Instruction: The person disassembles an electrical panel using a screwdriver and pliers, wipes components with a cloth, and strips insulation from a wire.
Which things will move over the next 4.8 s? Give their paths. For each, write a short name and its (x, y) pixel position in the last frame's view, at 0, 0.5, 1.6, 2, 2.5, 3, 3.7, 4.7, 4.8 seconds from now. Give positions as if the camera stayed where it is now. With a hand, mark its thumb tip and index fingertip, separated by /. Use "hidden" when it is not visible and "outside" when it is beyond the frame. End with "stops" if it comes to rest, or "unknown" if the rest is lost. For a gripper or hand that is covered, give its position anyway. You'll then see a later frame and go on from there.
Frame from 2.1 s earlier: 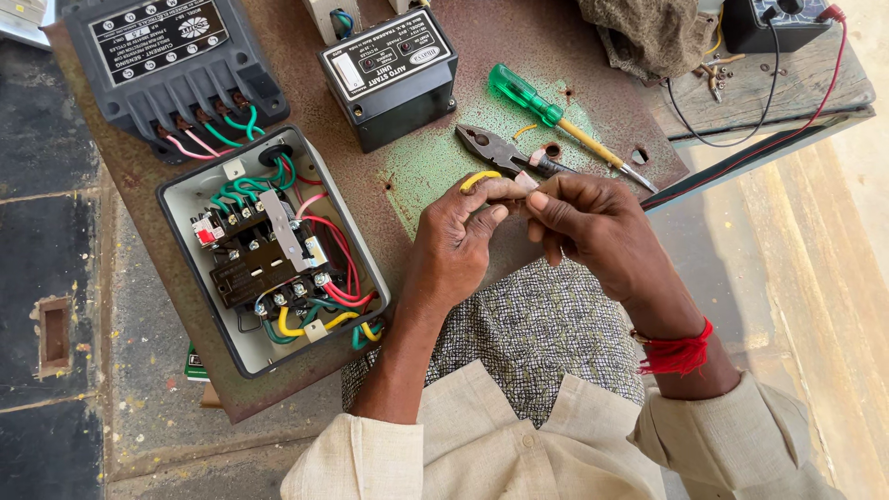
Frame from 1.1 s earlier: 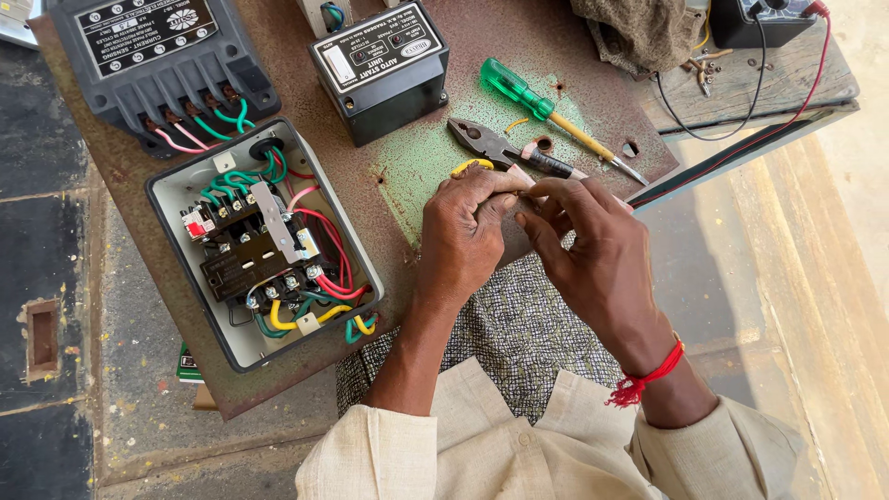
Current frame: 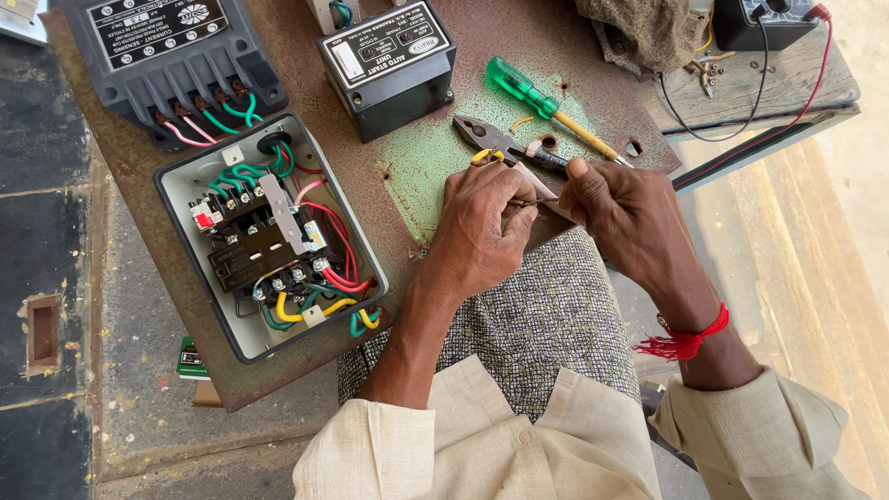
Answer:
left hand: (533, 213)/(530, 203) (533, 218)/(528, 208) (519, 215)/(526, 203) (521, 217)/(528, 201) (520, 214)/(527, 200) (522, 211)/(528, 200) (516, 201)/(521, 192) (508, 194)/(514, 185) (508, 194)/(514, 186)
right hand: (572, 164)/(564, 202) (574, 175)/(582, 174) (558, 190)/(546, 231) (539, 230)/(541, 221) (554, 205)/(549, 249) (545, 218)/(545, 217) (544, 205)/(539, 179) (538, 195)/(517, 230) (531, 201)/(514, 227)

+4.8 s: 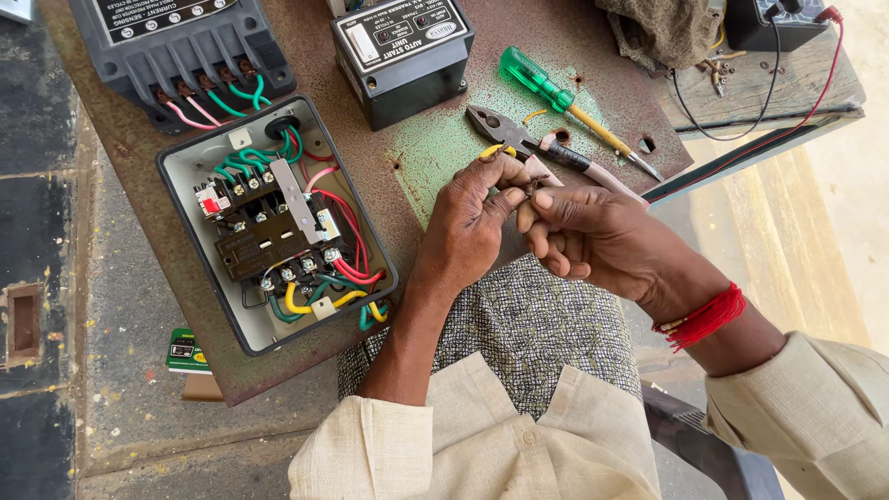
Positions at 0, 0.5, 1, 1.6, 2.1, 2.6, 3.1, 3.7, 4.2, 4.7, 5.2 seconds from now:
short yellow wire with bare copper ends: (492, 151) (502, 163) (495, 159) (484, 131) (479, 117) (480, 121) (486, 134) (494, 135) (498, 139) (520, 149) (492, 146)
left hand: (518, 188)/(524, 179) (519, 188)/(519, 173) (519, 192)/(521, 177) (514, 169)/(515, 164) (508, 155)/(506, 141) (494, 159)/(492, 144) (497, 157)/(497, 149) (502, 161)/(499, 151) (492, 147)/(488, 149) (509, 153)/(514, 149) (511, 169)/(514, 165)
right hand: (542, 195)/(524, 221) (548, 188)/(521, 229) (541, 207)/(526, 222) (535, 190)/(533, 165) (519, 155)/(512, 146) (510, 159)/(507, 158) (507, 153)/(503, 152) (506, 161)/(511, 157) (500, 177)/(504, 184) (540, 162)/(533, 173) (546, 131)/(524, 131)

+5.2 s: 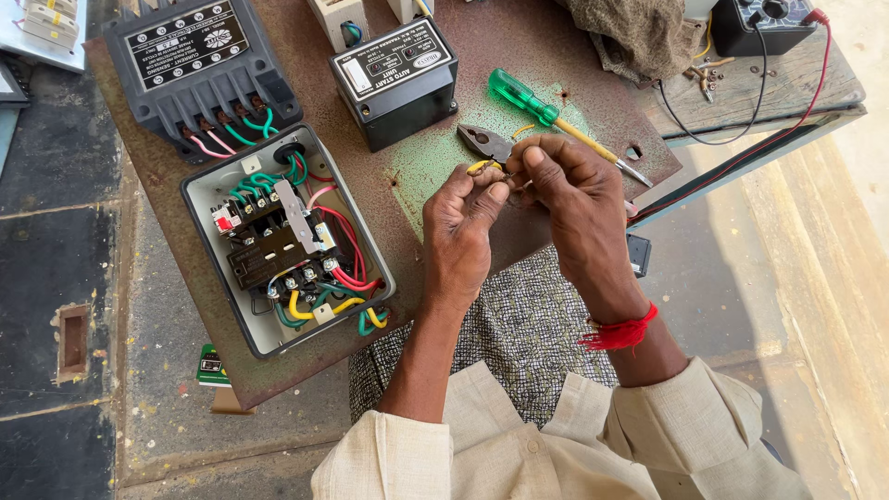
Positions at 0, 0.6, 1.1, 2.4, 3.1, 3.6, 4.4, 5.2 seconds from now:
short yellow wire with bare copper ends: (483, 165) (488, 156) (500, 151) (503, 167) (512, 164) (498, 156) (492, 154) (489, 155)
left hand: (503, 186)/(507, 182) (503, 176)/(505, 174) (518, 177)/(520, 177) (529, 205)/(533, 201) (535, 200)/(529, 202) (535, 195)/(531, 191) (520, 188)/(524, 186) (514, 183)/(518, 182)
right hand: (531, 150)/(513, 151) (532, 201)/(531, 208) (532, 199)/(531, 208) (566, 175)/(576, 236) (551, 204)/(559, 195) (546, 196)/(545, 191) (542, 180)/(537, 181) (529, 200)/(538, 194)

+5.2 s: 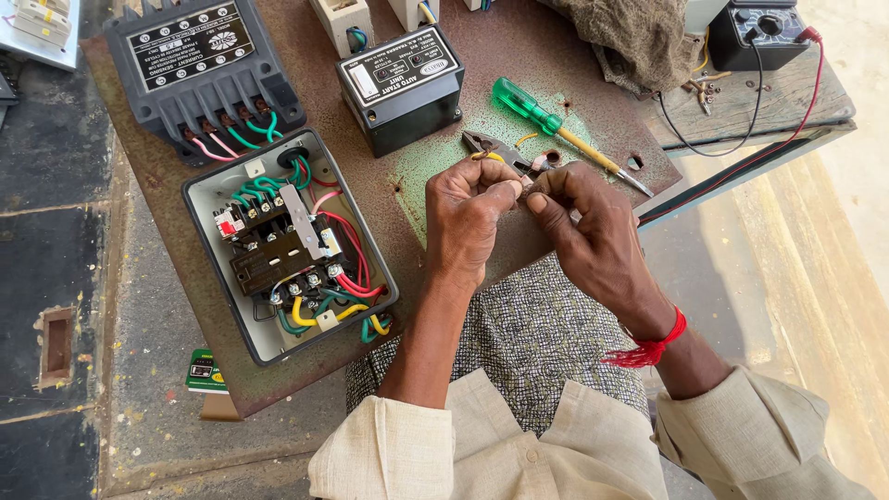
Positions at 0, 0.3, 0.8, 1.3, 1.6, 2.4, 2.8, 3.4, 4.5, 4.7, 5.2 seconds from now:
short yellow wire with bare copper ends: (493, 157) (492, 152) (494, 158) (483, 145) (496, 163) (482, 160) (478, 160) (487, 159) (494, 150) (507, 159) (519, 166)
pliers with pale pink handles: (528, 171) (528, 171) (528, 171) (528, 171) (528, 171) (562, 171) (607, 235) (562, 260) (542, 222) (545, 224) (550, 261)
left hand: (518, 185)/(522, 184) (515, 180)/(517, 179) (518, 185)/(524, 180) (527, 190)/(523, 167) (523, 205)/(528, 185) (535, 221)/(524, 156) (502, 193)/(504, 180) (515, 185)/(517, 175) (512, 182)/(512, 170) (513, 185)/(514, 173) (516, 191)/(520, 179)
right hand: (534, 202)/(542, 196) (541, 193)/(540, 196) (536, 193)/(540, 194) (521, 194)/(520, 183) (621, 120)/(619, 132) (566, 212)/(582, 185) (579, 273)/(566, 251) (549, 309)/(558, 298) (526, 276)/(523, 265) (532, 277)/(527, 269) (535, 312)/(544, 299)

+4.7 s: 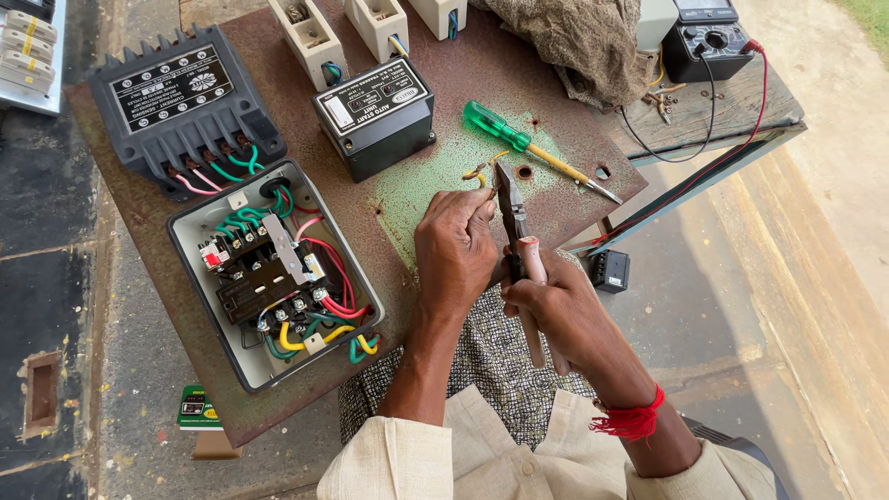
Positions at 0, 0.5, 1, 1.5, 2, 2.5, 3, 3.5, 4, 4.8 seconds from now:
pliers with pale pink handles: (520, 239) (526, 273) (529, 249) (612, 241) (579, 269) (576, 274) (614, 298) (554, 296) (549, 272) (538, 272)
left hand: (488, 204)/(487, 193) (491, 209)/(493, 198) (490, 216)/(495, 202) (495, 236)/(506, 224) (484, 244)/(501, 242) (489, 238)/(503, 232) (491, 245)/(503, 243) (496, 233)/(501, 224) (520, 244)/(507, 209) (510, 220)/(506, 209)
right hand: (513, 291)/(508, 282) (518, 324)/(526, 311) (519, 299)/(517, 275) (635, 286)/(607, 216) (624, 295)/(569, 239) (618, 309)/(576, 258) (642, 344)/(604, 304) (570, 353)/(548, 322) (544, 332)/(549, 319) (527, 326)/(528, 272)

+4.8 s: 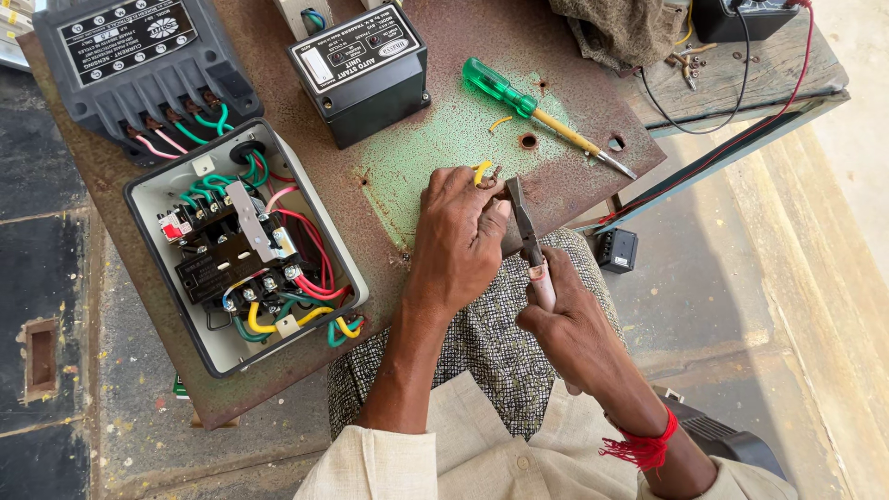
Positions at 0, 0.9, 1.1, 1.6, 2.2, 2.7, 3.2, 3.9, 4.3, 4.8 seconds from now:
short yellow wire with bare copper ends: (481, 172) (471, 166) (471, 169) (463, 157) (461, 163) (462, 165) (462, 154) (455, 164) (449, 168) (464, 175)
pliers with pale pink handles: (535, 260) (528, 260) (523, 262) (519, 261) (552, 243) (523, 267) (518, 256) (524, 262) (523, 256) (583, 258)
left hand: (507, 202)/(503, 191) (489, 199)/(494, 181) (494, 195)/(494, 180) (533, 198)/(492, 210) (521, 199)/(498, 206) (495, 198)/(497, 185) (536, 204)/(492, 209) (494, 199)/(495, 181) (529, 215)/(488, 218) (483, 211)/(495, 180)
right hand: (523, 317)/(527, 258) (513, 323)/(518, 241) (507, 322)/(519, 262) (490, 320)/(501, 275) (521, 300)/(530, 256) (508, 325)/(514, 268) (491, 319)/(501, 278) (507, 322)/(513, 273) (509, 325)/(510, 282) (574, 321)/(558, 259)

